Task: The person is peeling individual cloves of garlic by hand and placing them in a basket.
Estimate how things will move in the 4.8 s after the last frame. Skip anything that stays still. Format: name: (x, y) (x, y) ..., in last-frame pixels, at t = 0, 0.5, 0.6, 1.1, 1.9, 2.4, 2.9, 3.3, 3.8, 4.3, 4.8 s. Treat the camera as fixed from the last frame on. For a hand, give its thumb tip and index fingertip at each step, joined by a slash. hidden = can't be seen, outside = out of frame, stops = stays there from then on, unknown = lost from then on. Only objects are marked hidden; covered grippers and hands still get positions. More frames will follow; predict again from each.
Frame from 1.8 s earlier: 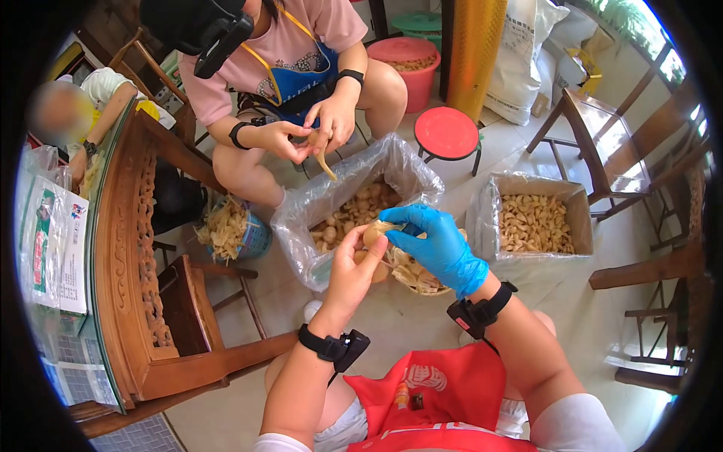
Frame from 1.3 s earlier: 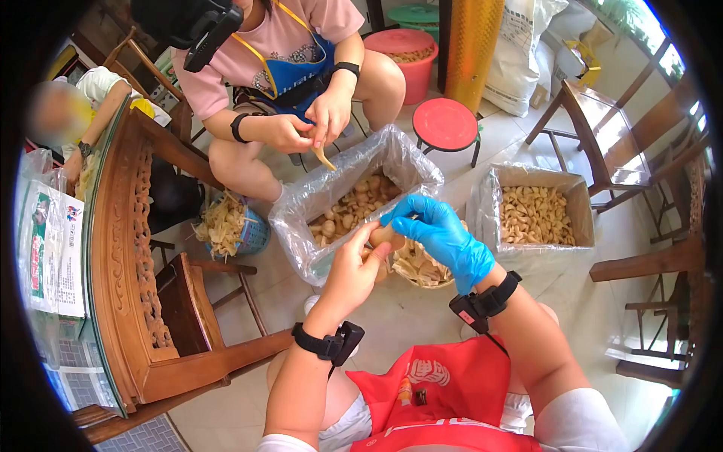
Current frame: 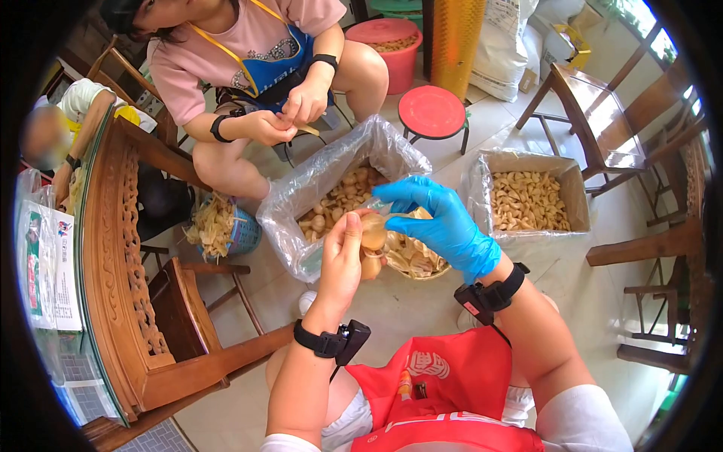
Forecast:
partly peeled garlic bulb: (372, 235) (373, 231) (373, 231) (378, 232) (377, 242) (372, 243) (371, 247) (367, 242) (329, 233) (338, 243) (340, 241)
left hand: (350, 212)/(375, 213) (394, 238)/(384, 219) (395, 240)/(386, 219) (392, 236)/(390, 218) (396, 238)/(395, 227) (362, 220)/(377, 222) (361, 221)/(379, 233) (366, 221)/(375, 223) (309, 213)/(326, 216) (325, 217)/(342, 222) (324, 213)/(343, 218)
right hand: (396, 203)/(393, 188) (391, 217)/(392, 216) (391, 212)/(386, 217) (403, 203)/(384, 215) (423, 177)/(417, 189) (430, 220)/(427, 209) (378, 241)/(375, 222) (384, 227)/(385, 217) (420, 151)/(426, 138) (334, 224)/(331, 216) (352, 219)/(351, 212)

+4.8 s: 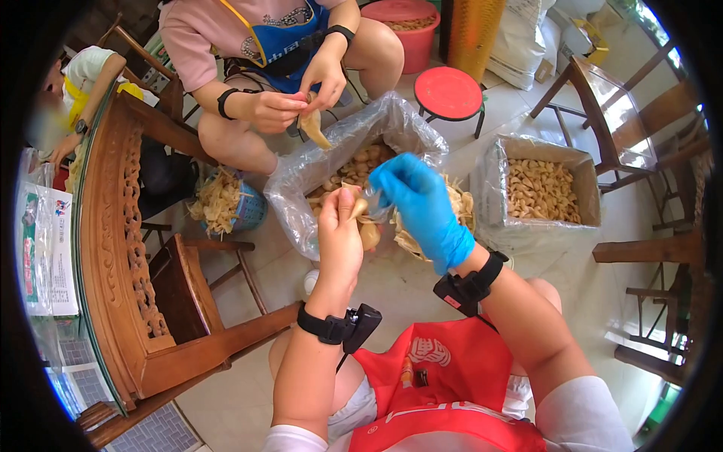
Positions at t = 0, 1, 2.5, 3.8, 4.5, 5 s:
partly peeled garlic bulb: (359, 217) (351, 212) (367, 211) (342, 198) (345, 214) (363, 201)
left hand: (344, 186)/(363, 193) (354, 194)/(360, 190) (370, 201)/(373, 203) (335, 186)/(343, 176) (342, 196)/(340, 199) (359, 192)/(361, 197)
right hand: (374, 194)/(373, 187) (426, 127)/(438, 98) (378, 205)/(385, 205) (438, 158)/(432, 162) (360, 159)/(348, 160) (364, 182)/(364, 188)

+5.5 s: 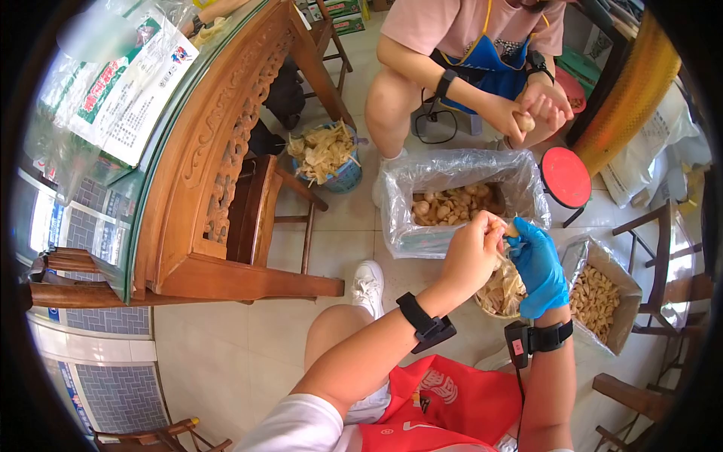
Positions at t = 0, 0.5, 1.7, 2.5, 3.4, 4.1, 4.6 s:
partly peeled garlic bulb: (498, 235) (487, 251) (483, 233) hidden (488, 252) (486, 236) (499, 235)
left hand: (500, 230)/(501, 231) (492, 233)/(494, 235) (486, 239)/(488, 227) (484, 239)/(485, 232) (493, 214)/(497, 215) (498, 248)/(490, 221) (504, 242)/(506, 223)
right hand: (521, 220)/(514, 228) (601, 202)/(594, 201) (520, 214)/(516, 211) (556, 203)/(561, 194) (501, 242)/(495, 242) (542, 248)/(543, 247) (540, 257)/(545, 248)

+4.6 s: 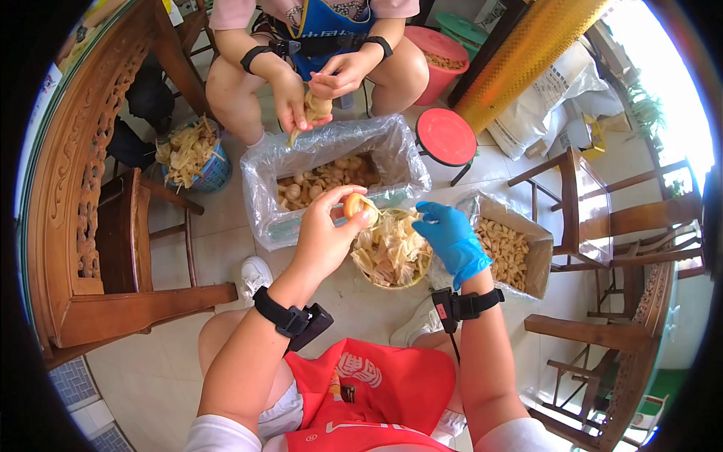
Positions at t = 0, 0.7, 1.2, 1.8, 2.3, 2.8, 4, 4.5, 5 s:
partly peeled garlic bulb: (358, 208) (355, 210) (359, 209) (336, 202) (310, 190) (348, 208) (361, 218) hidden hidden
garlic clove: hidden hidden (390, 204) (410, 205) (389, 181) hidden hidden hidden hidden
garlic clove: hidden hidden hidden hidden hidden hidden (376, 217) (409, 210) (410, 209)
left hand: (366, 215)/(365, 193) (366, 205)/(365, 201) (376, 206)/(377, 204) (352, 197)/(351, 193) (326, 184)/(323, 178) (349, 196)/(351, 194) (363, 204)/(367, 211) (376, 214)/(381, 222) (355, 197)/(359, 203)
right hand: (418, 223)/(423, 212) (373, 230)/(377, 197) (401, 194)/(388, 199) (421, 196)/(408, 202) (399, 189)/(396, 186) (355, 230)/(362, 192) (376, 227)/(373, 209) (416, 196)/(398, 218) (422, 196)/(407, 214)

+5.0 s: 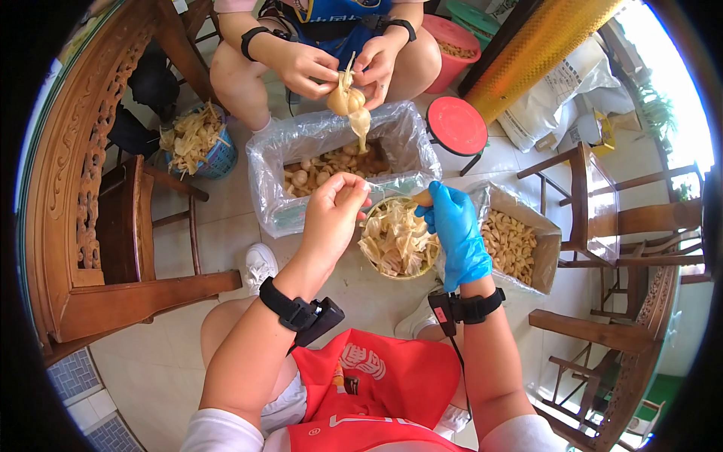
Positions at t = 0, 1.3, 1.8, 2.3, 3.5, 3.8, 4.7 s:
partly peeled garlic bulb: hidden hidden (360, 208) (374, 209) (373, 220) (367, 212) (350, 191)
garlic clove: (423, 198) (404, 178) hidden hidden hidden hidden hidden
left hand: (367, 184)/(370, 190) (375, 244)/(370, 244) (362, 218)/(360, 184) (377, 219)/(375, 199) (384, 216)/(382, 200) (385, 220)/(381, 209) (363, 217)/(356, 203)
right hand: (435, 184)/(419, 203) (415, 194)/(412, 207) (382, 199)/(375, 186) (391, 214)/(390, 201) (426, 220)/(430, 204) (396, 217)/(389, 207) (402, 205)/(407, 192)

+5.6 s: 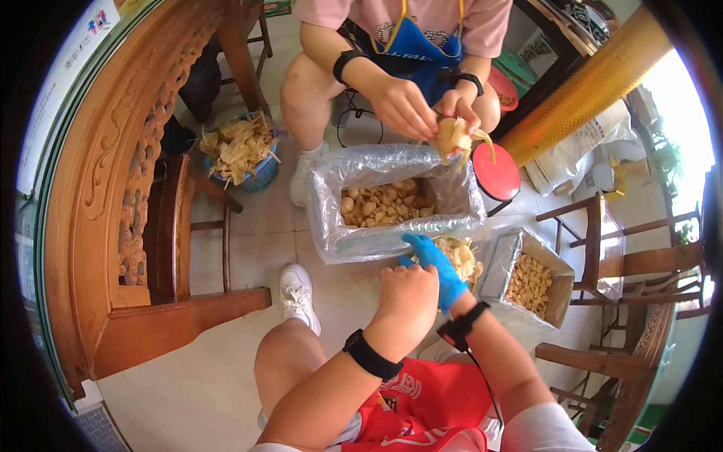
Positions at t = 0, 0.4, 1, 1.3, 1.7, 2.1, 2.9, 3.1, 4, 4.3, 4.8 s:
whole garlic bulb: hidden hidden hidden hidden (403, 186) (407, 199) (390, 196) (387, 193) (390, 202) stops
left hand: (419, 288)/(422, 278) (346, 296)/(340, 281) (322, 305)/(315, 271) (329, 304)/(331, 277) (385, 304)/(393, 273) (397, 287)/(396, 280) (393, 286)/(394, 272) (392, 284)/(392, 273) (396, 286)/(394, 293) (397, 285)/(395, 292) (406, 286)/(398, 289)
right hand: (413, 266)/(415, 242) (342, 210)/(344, 208) (332, 198)/(336, 192) (344, 205)/(341, 201) (407, 169)/(402, 169) (398, 201)/(399, 194) (397, 179)/(388, 181) (392, 183)/(381, 184) (399, 179)/(386, 184) (391, 186)/(387, 191) (401, 174)/(389, 187)

